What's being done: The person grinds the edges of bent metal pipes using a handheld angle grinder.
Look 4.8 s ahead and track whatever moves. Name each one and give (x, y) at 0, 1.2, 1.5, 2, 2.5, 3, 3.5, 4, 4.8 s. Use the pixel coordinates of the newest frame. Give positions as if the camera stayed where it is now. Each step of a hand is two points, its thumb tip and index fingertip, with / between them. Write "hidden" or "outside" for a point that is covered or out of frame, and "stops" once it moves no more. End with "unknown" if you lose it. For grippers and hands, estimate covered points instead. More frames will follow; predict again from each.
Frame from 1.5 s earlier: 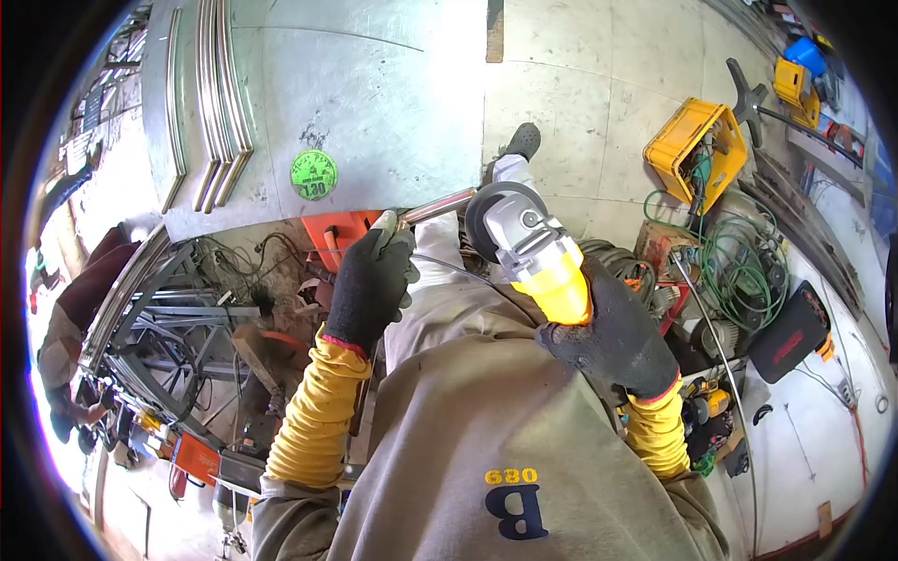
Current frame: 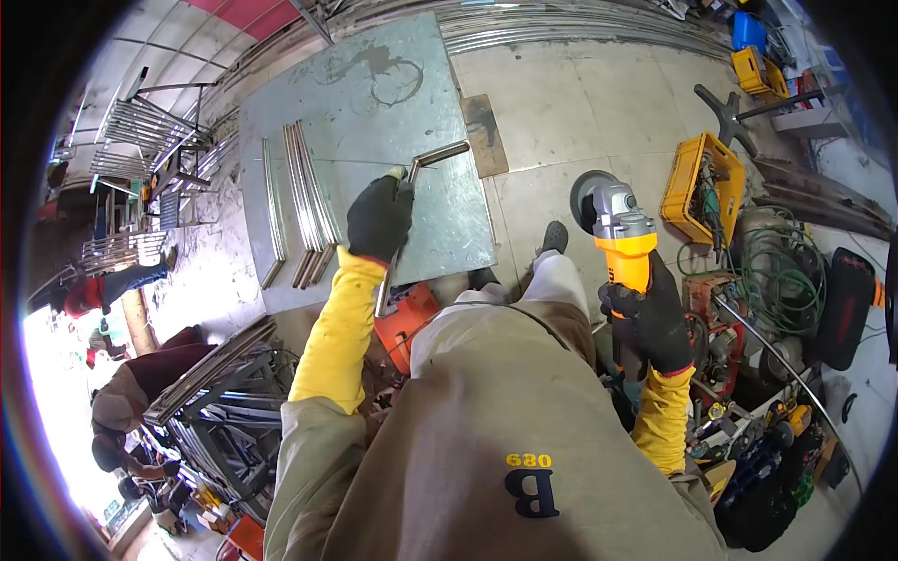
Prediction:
yellow angle grinder: (624, 245) (604, 245) (598, 255) (556, 266) (546, 253) stops
bent steel pipe: (401, 208) (384, 258) (388, 245) (410, 267) (408, 267) (415, 273) (420, 281) (420, 283) (433, 284)
left hand: (403, 184)/(395, 171) (311, 310)/(331, 278) (304, 289)/(304, 267) (345, 339)/(357, 311) (354, 341)/(364, 321) (383, 360)/(382, 353) (400, 373)/(400, 364) (401, 375)/(398, 365) (393, 369)/(398, 346)
right hand: (609, 290)/(614, 255) (594, 284)/(596, 253) (589, 294)/(591, 262) (555, 312)/(560, 278) (545, 298)/(552, 266) (539, 297)/(551, 263) (542, 304)/(552, 271) stops

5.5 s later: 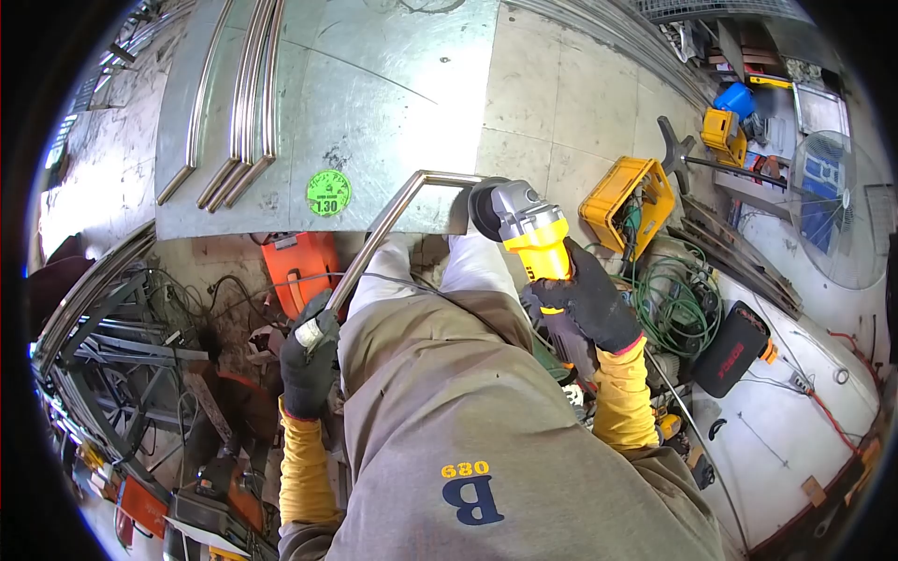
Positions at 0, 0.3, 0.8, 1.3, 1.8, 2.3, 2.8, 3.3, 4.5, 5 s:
bent steel pipe: (379, 234) (379, 233) (378, 233) (377, 233) (369, 239) (359, 234) (353, 235) (356, 237) (364, 255) (366, 260)
left hand: (333, 332)/(327, 305) (332, 328)/(332, 304) (328, 327)/(329, 304) (330, 324)/(329, 304) (316, 345)/(319, 320) (285, 331)/(294, 300) (284, 327)/(280, 279) (242, 280)/(262, 258) (287, 345)/(297, 307) (300, 366)/(306, 326)

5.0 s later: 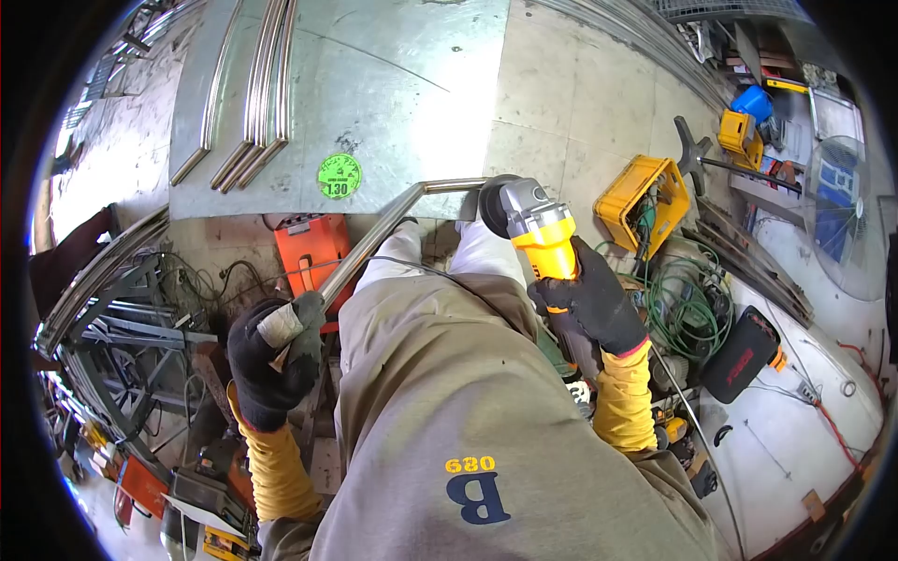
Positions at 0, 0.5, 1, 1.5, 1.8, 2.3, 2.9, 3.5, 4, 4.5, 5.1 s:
bent steel pipe: (372, 240) (369, 235) (366, 222) (368, 219) (371, 217) (356, 185) (364, 184) (358, 175) (359, 168) (358, 157) (362, 160)
left hand: (301, 343)/(309, 302) (288, 325)/(302, 281) (267, 291)/(287, 247) (265, 266)/(284, 239) (257, 268)/(285, 235) (238, 203)/(248, 169) (246, 180)/(266, 171) (244, 172)/(238, 148) (233, 137)/(248, 129) (243, 131)/(259, 112) (242, 116)/(264, 112)

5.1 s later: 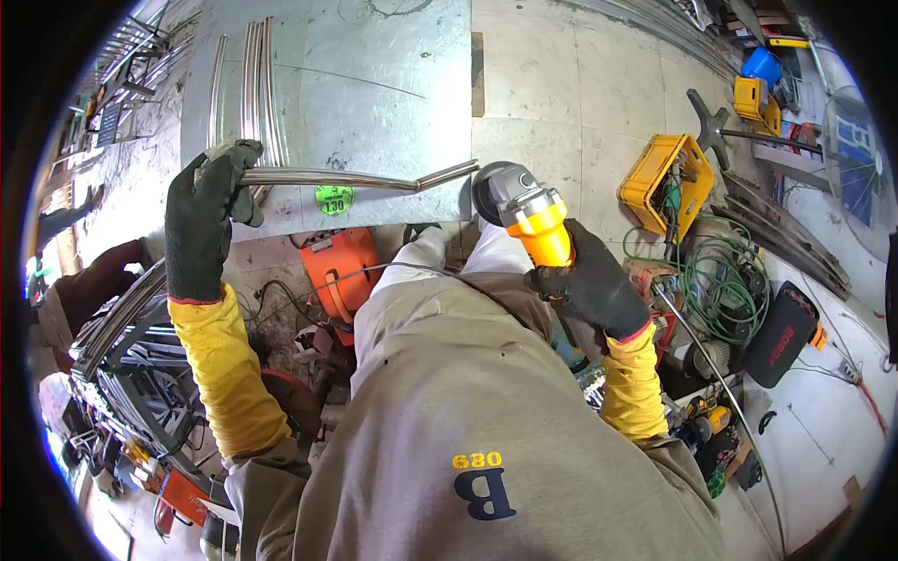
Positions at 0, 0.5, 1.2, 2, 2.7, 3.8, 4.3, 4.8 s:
yellow angle grinder: (536, 222) (539, 240) (534, 221) (535, 221) (530, 215) (551, 228) (559, 239) (553, 227)
bent steel pipe: (342, 178) (346, 203) (343, 180) (343, 179) (344, 173) (357, 157) (379, 145) (377, 141)
left hand: (226, 158)/(248, 150) (236, 227)/(252, 201) (228, 169)/(247, 159) (226, 165)/(241, 154) (227, 144)/(250, 143) (260, 98)/(267, 115) (341, 72)/(321, 48) (394, 131)/(388, 88)
right hand: (530, 278)/(539, 241) (534, 294)/(545, 254) (528, 280)/(538, 235) (529, 276)/(537, 236) (527, 275)/(535, 230) (545, 276)/(549, 242) (551, 283)/(556, 249) (544, 277)/(554, 245)

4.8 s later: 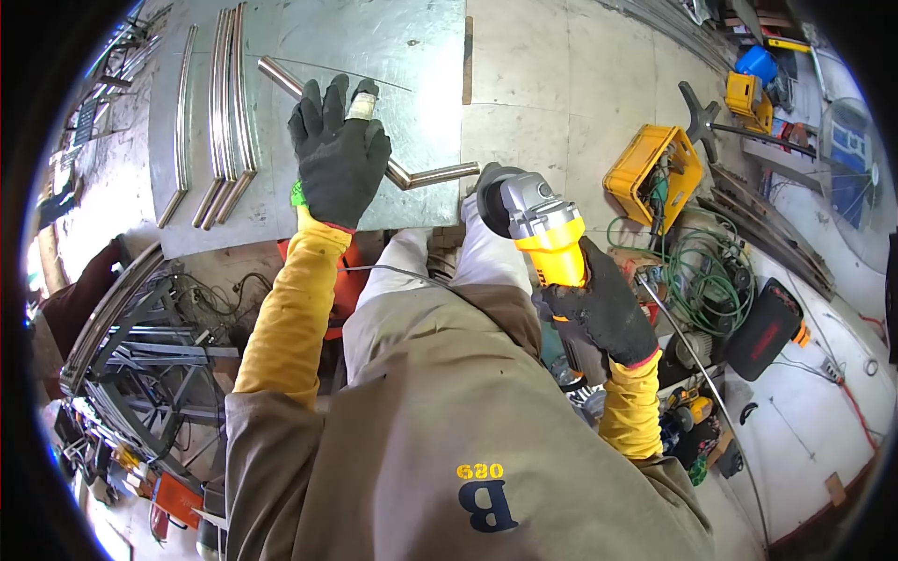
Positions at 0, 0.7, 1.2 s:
yellow angle grinder: (549, 238) (536, 222) (535, 219)
right hand: (539, 293)/(549, 256) (532, 284)/(543, 247) (530, 277)/(544, 245)

